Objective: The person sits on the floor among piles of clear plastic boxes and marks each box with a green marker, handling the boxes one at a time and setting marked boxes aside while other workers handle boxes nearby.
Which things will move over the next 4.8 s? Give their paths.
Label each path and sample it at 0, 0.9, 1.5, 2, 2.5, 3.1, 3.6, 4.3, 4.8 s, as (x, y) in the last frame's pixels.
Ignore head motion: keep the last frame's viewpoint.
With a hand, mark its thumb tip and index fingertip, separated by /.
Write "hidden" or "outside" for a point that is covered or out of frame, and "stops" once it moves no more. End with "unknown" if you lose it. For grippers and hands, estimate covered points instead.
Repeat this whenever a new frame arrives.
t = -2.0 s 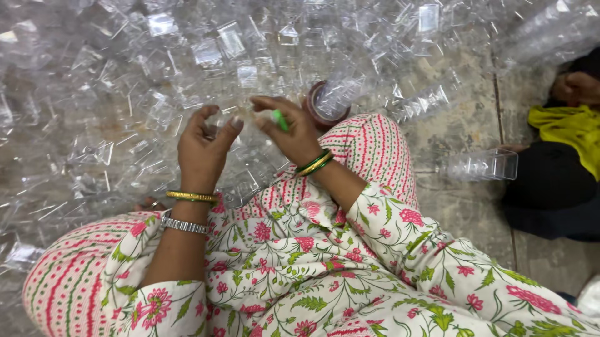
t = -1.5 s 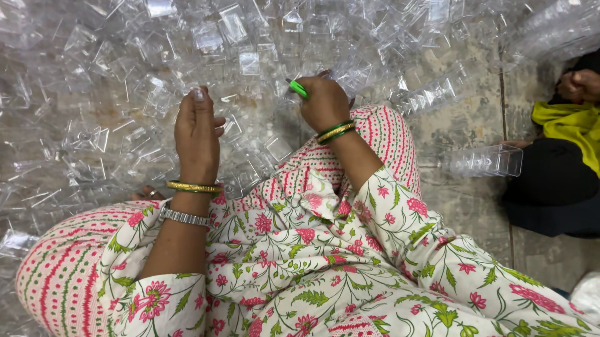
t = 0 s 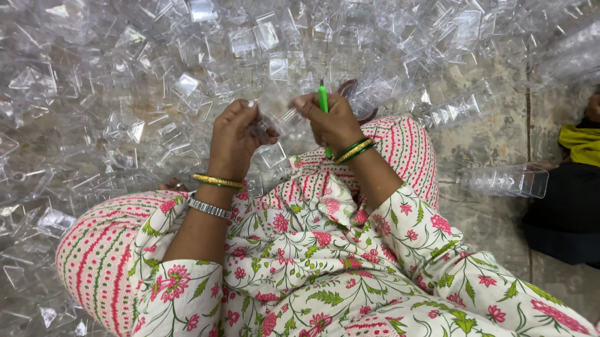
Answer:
green marker: (323, 101) (313, 124) (364, 77) (330, 88) (282, 132) (311, 125) (321, 107) (296, 117) (304, 118)
clear plastic box: (277, 120) (265, 136) (342, 79) hidden hidden hidden hidden hidden hidden
left hand: (249, 103)/(257, 112) (255, 118)/(258, 129) (230, 106)/(240, 113) (230, 106)/(233, 111) (219, 102)/(217, 98) (231, 97)/(261, 115) (252, 100)/(274, 125) (241, 95)/(265, 126) (230, 96)/(257, 127)
right hand: (302, 103)/(297, 106) (288, 121)/(286, 113) (361, 71)/(358, 60) (328, 88)/(325, 70) (277, 147)/(277, 140) (286, 137)/(286, 133) (292, 112)/(291, 109) (298, 109)/(286, 110) (289, 126)/(290, 126)

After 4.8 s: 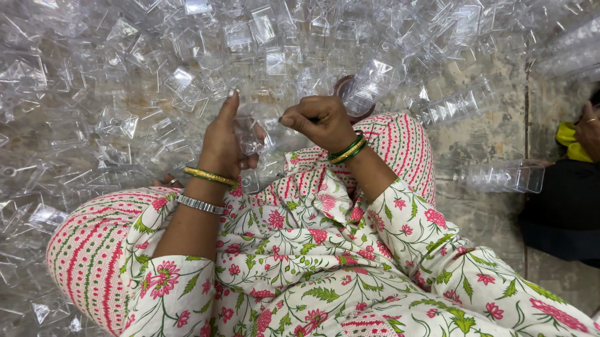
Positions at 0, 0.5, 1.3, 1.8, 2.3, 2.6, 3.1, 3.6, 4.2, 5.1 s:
green marker: (302, 114) (310, 115) (302, 113) (292, 119) (329, 92) (289, 120) (290, 115) (310, 111) (306, 124) (297, 118)
clear plastic box: (255, 134) (245, 128) (271, 110) (264, 113) (327, 82) hidden hidden hidden hidden hidden
clear plastic box: hidden hidden hidden hidden hidden hidden (253, 123) (241, 119) (242, 123) (240, 109)
left hand: (227, 92)/(255, 123) (218, 88)/(248, 118) (251, 95)/(264, 117) (266, 121)/(257, 119) (254, 112)/(228, 86) (225, 96)/(211, 75) (208, 93)/(204, 81) (226, 92)/(247, 108) (233, 101)/(250, 117) (212, 89)/(222, 103)
right hand: (287, 121)/(289, 122) (285, 120)/(287, 111) (282, 120)/(287, 102) (275, 124)/(277, 117) (327, 95)/(328, 84) (283, 120)/(281, 108) (271, 127)/(273, 120) (295, 115)/(284, 97) (281, 118)/(282, 119) (269, 119)/(271, 106)

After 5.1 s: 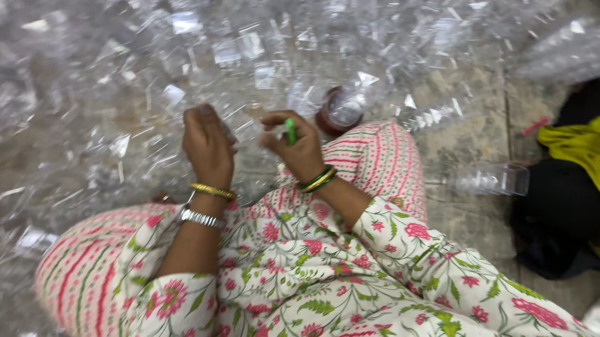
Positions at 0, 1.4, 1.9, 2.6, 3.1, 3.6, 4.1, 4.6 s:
green marker: (291, 130) (298, 117) (293, 108) (281, 121) (448, 185) (463, 244) (458, 244) (435, 180)
stack of clear plastic boxes: (303, 94) (303, 94) (282, 97) (275, 97) (457, 153) (479, 226) (474, 224) (481, 228)
clear plastic box: (234, 124) (284, 97) hidden hidden hidden hidden hidden hidden
clear plastic box: hidden hidden hidden hidden hidden hidden (255, 129) (283, 131)
left hand: (206, 105)/(216, 118) (241, 117)/(236, 119) (243, 116)/(237, 118) (239, 119)/(231, 121) (257, 180)/(238, 165) (249, 158)/(242, 151) (265, 138)/(244, 108) (271, 150)/(266, 116)
right hand: (263, 132)/(264, 120) (283, 117)/(296, 89) (264, 115)/(293, 61) (255, 125)/(283, 79) (412, 169)/(441, 145) (443, 228)/(477, 224) (439, 231)/(480, 230) (405, 167)/(407, 162)

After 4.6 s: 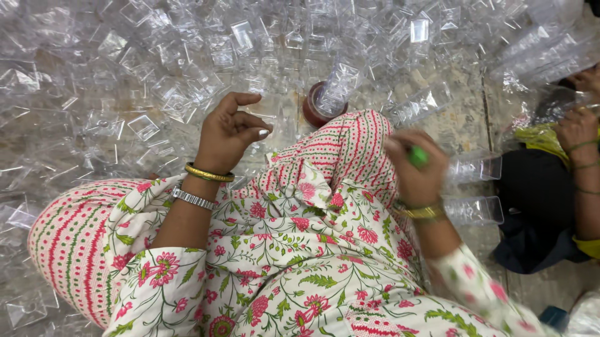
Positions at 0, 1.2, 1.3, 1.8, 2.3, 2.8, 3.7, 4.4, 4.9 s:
green marker: (418, 156) (283, 100) (287, 94) (289, 100) (278, 103) (391, 69) (267, 111) (271, 120) (286, 106)
clear plastic box: (274, 114) (251, 110) (254, 110) (244, 125) (240, 132) (399, 57) hidden hidden hidden
clear plastic box: hidden hidden hidden hidden hidden hidden hidden (247, 133) (245, 109)
left hand: (262, 133)/(258, 100) (247, 121)/(230, 74) (246, 112)/(214, 66) (218, 96)/(246, 109) (224, 99)/(244, 120) (249, 165)/(231, 150) (231, 161)/(228, 155) (246, 129)/(237, 130) (241, 101)/(235, 95)
right hand: (389, 146)/(391, 142) (265, 108)/(253, 94) (266, 109)/(258, 92) (267, 103)/(262, 109) (258, 105)/(264, 121) (373, 56)/(381, 59) (253, 117)/(255, 111) (254, 125)/(257, 122) (256, 111)/(255, 100)

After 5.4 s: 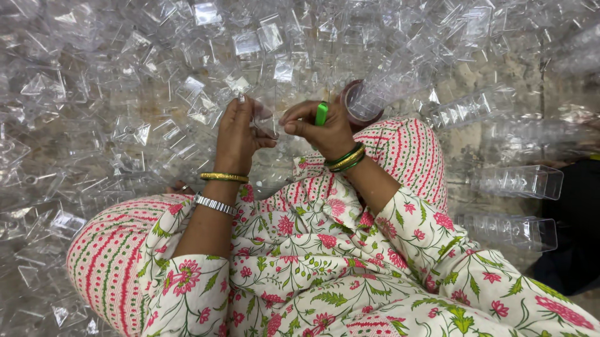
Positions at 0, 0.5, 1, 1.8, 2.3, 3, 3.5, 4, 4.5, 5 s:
green marker: (322, 113) (299, 117) (278, 120) (314, 112) (310, 123) (286, 106) (272, 130) (320, 110) (314, 116) (292, 110)
clear plastic box: (264, 120) (257, 125) (242, 117) (250, 112) (277, 138) (286, 83) hidden hidden hidden hidden
clear plastic box: hidden hidden hidden hidden hidden hidden hidden (274, 122) (247, 117) (257, 124)
left hand: (244, 98)/(255, 106) (236, 95)/(249, 108) (216, 96)/(227, 107) (227, 92)/(238, 105) (269, 108)/(277, 129) (210, 90)/(215, 93) (191, 82)/(196, 80) (251, 92)/(269, 109) (228, 95)/(251, 109) (249, 105)/(262, 123)
right hand: (289, 126)/(288, 121) (295, 107)/(297, 108) (283, 117)/(277, 137) (298, 110)/(292, 107) (284, 131)/(287, 117) (293, 103)/(275, 81) (273, 147)/(258, 114) (293, 122)/(299, 101) (292, 125)/(292, 97) (294, 104)/(297, 110)

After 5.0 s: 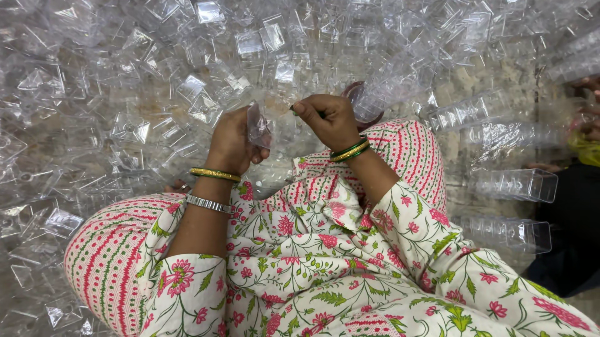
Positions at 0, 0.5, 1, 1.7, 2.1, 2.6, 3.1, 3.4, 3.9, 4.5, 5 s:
green marker: (294, 110) (286, 119) (277, 127) (309, 111) (296, 98) (285, 103) (282, 112) (296, 121) (312, 104) (307, 110) (318, 107)
clear plastic box: (259, 124) (247, 122) (239, 116) (270, 136) (258, 128) (265, 115) (243, 118) (265, 112) hidden hidden hidden
clear plastic box: hidden hidden hidden hidden hidden hidden hidden hidden hidden (249, 124) (271, 114)
left hand: (251, 105)/(263, 124) (231, 100)/(245, 114) (215, 95)/(229, 110) (261, 113)/(268, 134) (248, 109)/(260, 126) (244, 100)/(254, 118) (216, 101)/(230, 110) (226, 99)/(236, 112) (253, 140)/(234, 116) (262, 130)/(253, 118) (249, 97)/(264, 96)
right hand: (296, 105)/(299, 112) (287, 121)/(292, 131) (280, 118)/(280, 142) (286, 111)/(287, 110) (298, 98)/(289, 96) (289, 109)/(292, 112) (283, 120)/(283, 114) (276, 120)/(276, 103) (318, 109)/(316, 100) (294, 108)/(297, 100) (293, 112)/(291, 102)

